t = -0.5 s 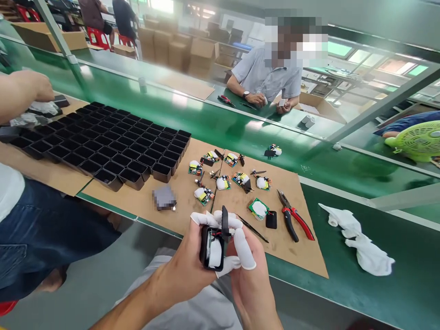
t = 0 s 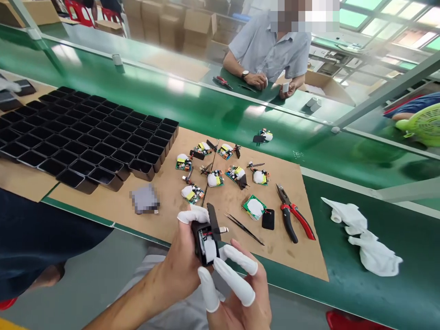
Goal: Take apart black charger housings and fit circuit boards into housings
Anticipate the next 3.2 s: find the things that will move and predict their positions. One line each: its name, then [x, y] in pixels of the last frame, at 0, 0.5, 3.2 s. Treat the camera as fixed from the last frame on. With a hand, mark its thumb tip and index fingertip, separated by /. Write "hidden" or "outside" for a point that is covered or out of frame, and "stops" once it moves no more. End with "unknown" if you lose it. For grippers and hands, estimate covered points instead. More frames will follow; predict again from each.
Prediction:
empty black charger housing: [205, 244] [206, 239] [178, 216]
green circuit board with black plug cover: [210, 247] [217, 235] [191, 195]
left hand: [224, 255]/[204, 223] [208, 250]/[200, 215] [186, 201]/[201, 209]
right hand: [203, 268]/[215, 264] [211, 256]/[220, 246] [220, 136]/[216, 132]

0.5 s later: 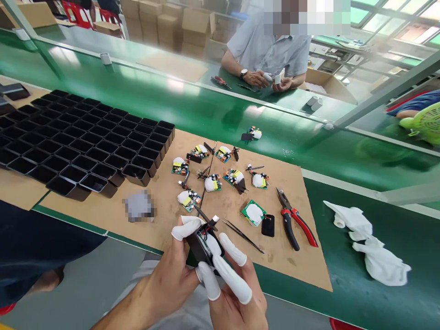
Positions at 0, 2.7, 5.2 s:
empty black charger housing: [201, 248] [168, 224] [191, 257]
green circuit board with black plug cover: [212, 244] [185, 202] [204, 244]
red and black pliers: [293, 218] [293, 218] [244, 295]
left hand: [203, 259]/[195, 222] [179, 209]/[195, 216] [175, 241]/[192, 256]
right hand: [206, 266]/[214, 258] [216, 138]/[213, 134] [249, 304]/[236, 280]

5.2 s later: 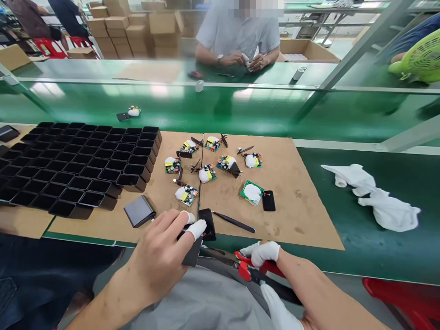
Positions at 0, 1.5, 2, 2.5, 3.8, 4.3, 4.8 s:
empty black charger housing: [192, 244] [214, 226] [210, 222] stops
green circuit board with black plug cover: [206, 231] hidden [289, 188] stops
assembled black charger with plug: [140, 211] [140, 211] [140, 211] [139, 212] [208, 282] [206, 282] [204, 293]
red and black pliers: [247, 268] hidden hidden [261, 218] [233, 199] stops
left hand: [176, 234]/[194, 244] [228, 233]/[213, 221] [165, 234]/[164, 214] [117, 224]/[145, 212] [225, 325]/[224, 259] outside/[205, 243] unknown

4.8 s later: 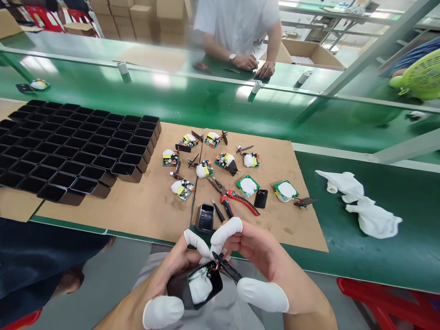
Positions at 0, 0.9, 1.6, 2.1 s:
assembled black charger with plug: [196, 285] [182, 258] [168, 224] [169, 230]
red and black pliers: [230, 197] [229, 198] [265, 224] hidden
right hand: [231, 296]/[214, 248] [240, 212]/[244, 216] [276, 246]/[264, 222] unknown

